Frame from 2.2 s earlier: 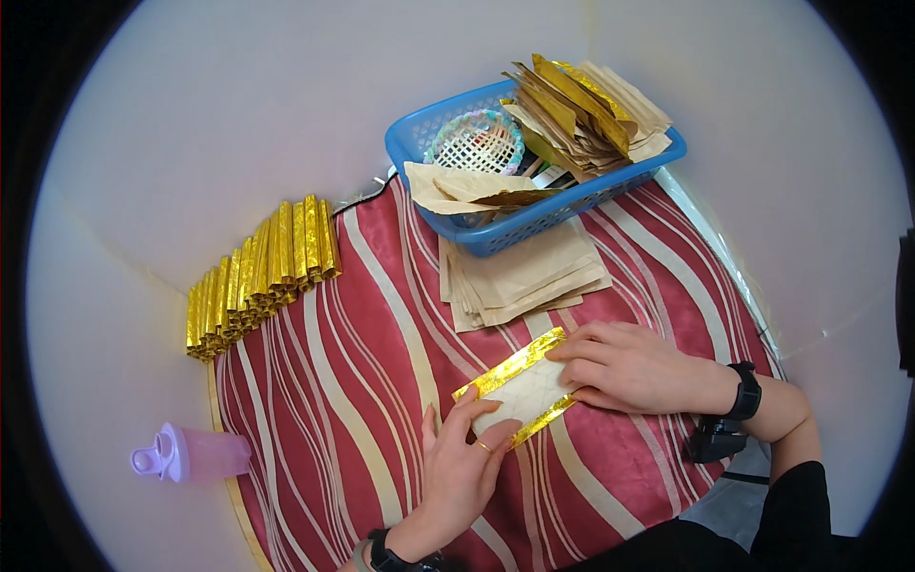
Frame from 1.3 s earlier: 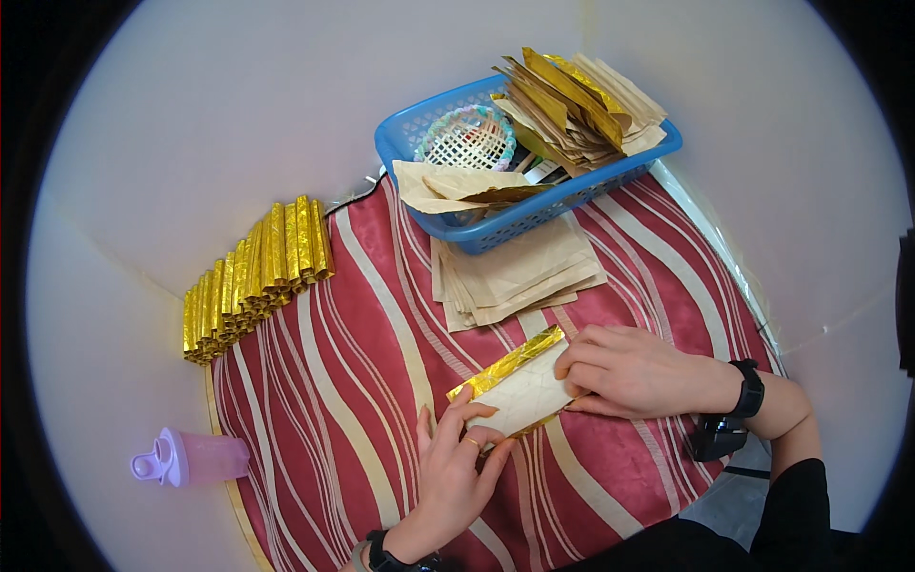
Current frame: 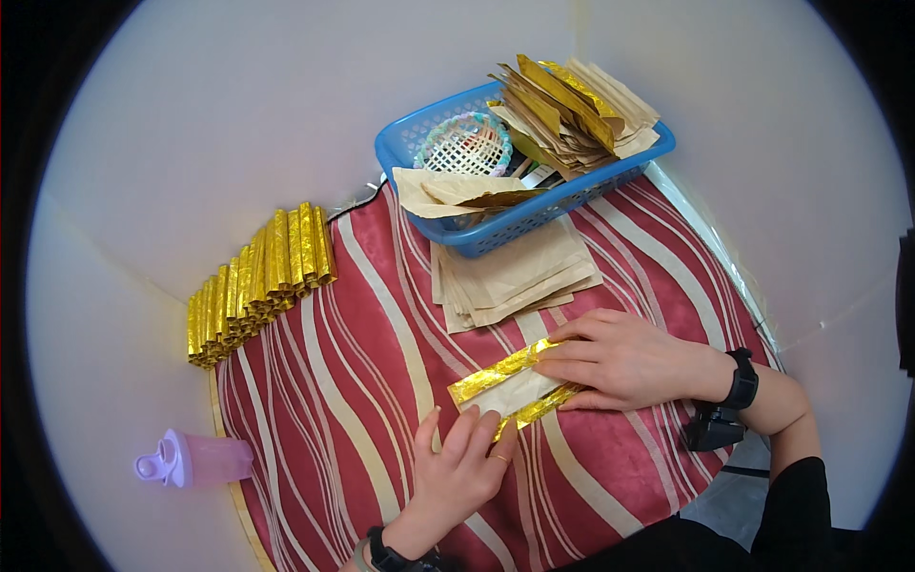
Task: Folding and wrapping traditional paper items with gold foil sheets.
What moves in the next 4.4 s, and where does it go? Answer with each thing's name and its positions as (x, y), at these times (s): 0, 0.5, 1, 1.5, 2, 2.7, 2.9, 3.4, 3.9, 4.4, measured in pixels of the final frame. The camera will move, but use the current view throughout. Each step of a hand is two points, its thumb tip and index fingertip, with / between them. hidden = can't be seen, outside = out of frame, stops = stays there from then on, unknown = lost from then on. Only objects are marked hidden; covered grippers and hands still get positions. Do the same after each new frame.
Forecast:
gold foil and beige paper sheet: (515, 392) (526, 402) (519, 424) (529, 402) (531, 396) (531, 392) (532, 393) (531, 392) (525, 388) (555, 382)
left hand: (495, 443)/(515, 428) (482, 431)/(490, 420) (476, 420)/(482, 414) (492, 414)/(485, 396) (500, 413)/(500, 398) (525, 453)/(512, 436) (528, 456)/(516, 446) (536, 473)/(526, 449) (525, 456)/(519, 449) (510, 456)/(518, 441)
right hand: (569, 398)/(549, 368) (568, 381)/(563, 368) (557, 412)/(550, 391) (555, 375)/(548, 360) (555, 370)/(542, 350) (575, 423)/(561, 377) (586, 438)/(569, 409) (591, 449)/(574, 409) (585, 428)/(573, 408) (603, 452)/(581, 444)

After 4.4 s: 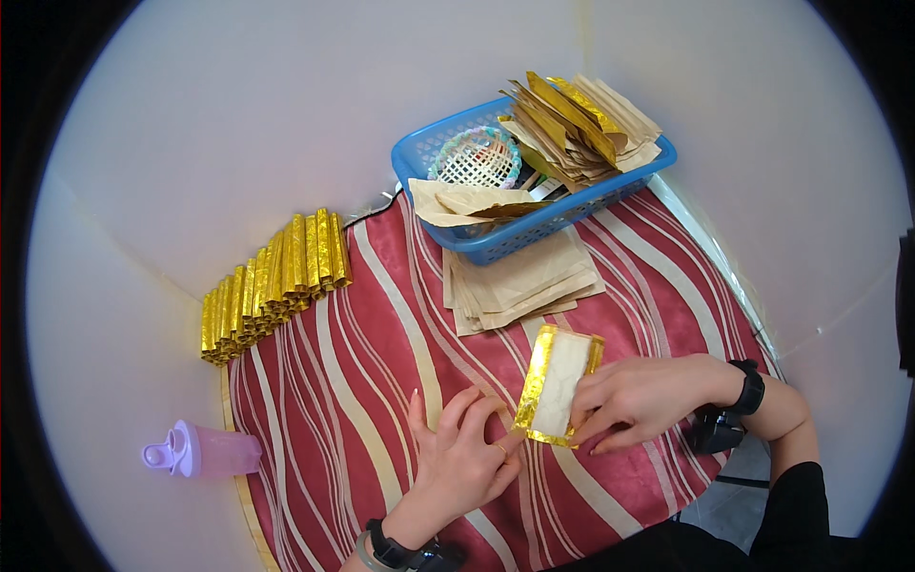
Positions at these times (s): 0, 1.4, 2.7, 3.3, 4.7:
gold foil and beige paper sheet: (558, 385) (550, 415) (547, 403) (546, 398) (539, 392)
left hand: (514, 455)/(522, 441) (485, 388)/(479, 384) (551, 477)/(547, 453) (542, 466)/(540, 458) (553, 463)/(570, 440)
right hand: (603, 453)/(582, 445) (548, 361)/(549, 349) (613, 435)/(592, 419) (606, 436)/(598, 414) (577, 426)/(555, 356)

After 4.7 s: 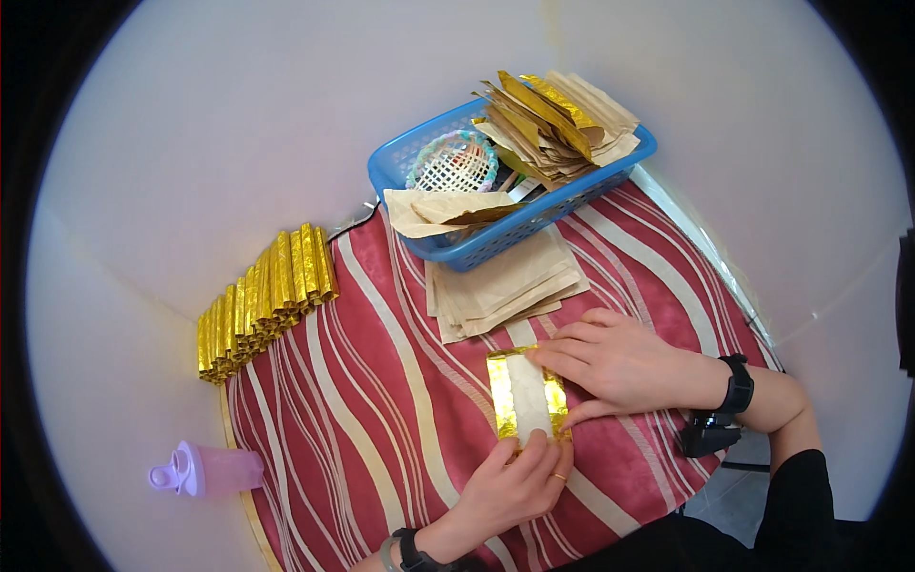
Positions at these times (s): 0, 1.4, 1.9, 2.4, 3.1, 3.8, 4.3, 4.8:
gold foil and beige paper sheet: (528, 396) (514, 379) stops
left hand: (546, 465)/(562, 442) (490, 436)/(486, 426) (491, 443)/(495, 427) (496, 442)/(503, 424) (494, 439)/(488, 429) (495, 441)/(481, 424) (495, 447)/(484, 431) (493, 436)/(484, 428)
right hand: (568, 428)/(541, 359) (576, 389)/(578, 376) (576, 398)/(562, 389) (576, 399)/(562, 393) (559, 402)/(564, 387) (562, 399)/(564, 386) (556, 414)/(556, 401) (546, 414)/(556, 395)

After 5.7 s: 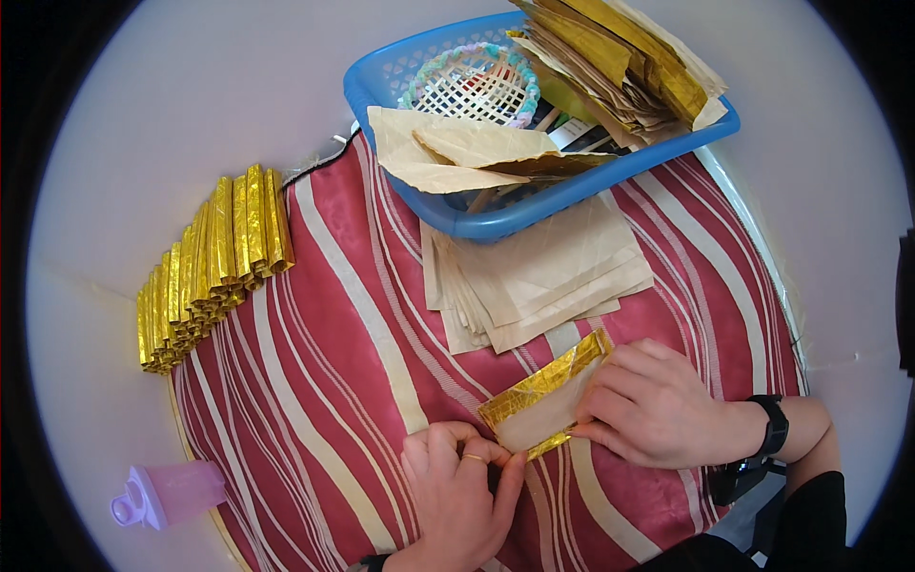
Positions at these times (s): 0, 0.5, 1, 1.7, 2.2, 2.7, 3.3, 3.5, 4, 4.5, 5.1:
gold foil and beige paper sheet: (545, 396) (547, 392) (552, 391) (546, 391) (544, 392) (544, 389) (545, 386) (545, 382) (548, 386) (555, 416) (561, 430)
left hand: (512, 461)/(498, 464) (512, 456)/(510, 453) (510, 453)/(507, 449) (490, 462)/(504, 456) (516, 476)/(556, 433) (515, 474)/(552, 432) (500, 476)/(533, 434) (483, 483)/(513, 442) (484, 476)/(501, 444) (510, 470)/(513, 468) (517, 484)/(519, 483)
right hand: (585, 435)/(595, 413) (600, 430)/(605, 405) (632, 411)/(634, 388) (633, 400)/(633, 384) (635, 409)/(630, 386) (634, 418)/(618, 397) (643, 419)/(615, 389) (644, 417)/(616, 387) (647, 412)/(618, 387) (637, 417)/(626, 401) (633, 431)/(630, 410)

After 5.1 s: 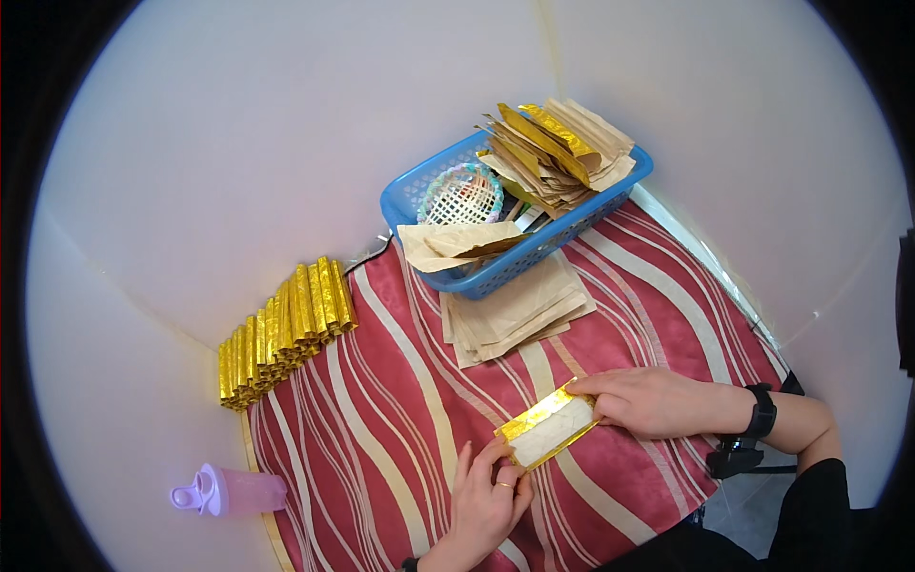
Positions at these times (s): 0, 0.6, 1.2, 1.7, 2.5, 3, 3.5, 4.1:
gold foil and beige paper sheet: (546, 425) (546, 417) (548, 418) (522, 391) (529, 390) (523, 396) stops
left hand: (521, 475)/(519, 469) (500, 441)/(495, 436) (498, 439)/(493, 431) (484, 439)/(489, 418) (499, 422)/(517, 397) (499, 423)/(515, 399) (492, 452)/(508, 416) (482, 461)/(515, 419)
right hand: (602, 420)/(598, 404) (584, 389)/(584, 382) (587, 384)/(585, 374) (588, 370)/(578, 362) (583, 387)/(550, 379) (577, 408)/(544, 380) (573, 443)/(544, 371) (577, 456)/(554, 362)

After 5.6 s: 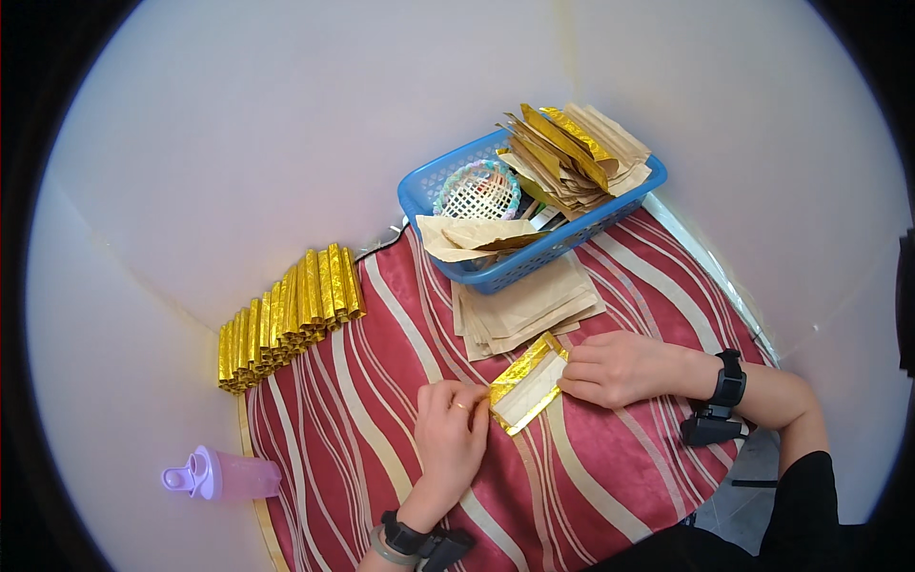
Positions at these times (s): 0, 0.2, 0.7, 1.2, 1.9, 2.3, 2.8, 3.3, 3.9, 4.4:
gold foil and beige paper sheet: (528, 385) (534, 394) (556, 413) (557, 412) (560, 419) stops
left hand: (488, 404)/(483, 395) (524, 443)/(523, 431) (531, 459)/(530, 449) (529, 459)/(525, 452) (533, 464)/(528, 456) (531, 466)/(527, 455) (531, 458)/(526, 450) (530, 454)/(527, 448) (524, 471)/(541, 458) (531, 467)/(563, 436)
right hand: (588, 388)/(580, 381) (592, 399)/(588, 391) (601, 415)/(608, 401) (597, 410)/(605, 395) (612, 416)/(610, 403) (611, 409)/(608, 398) (611, 412)/(619, 398) (609, 411)/(619, 396) (625, 417)/(608, 406) (626, 432)/(589, 411)

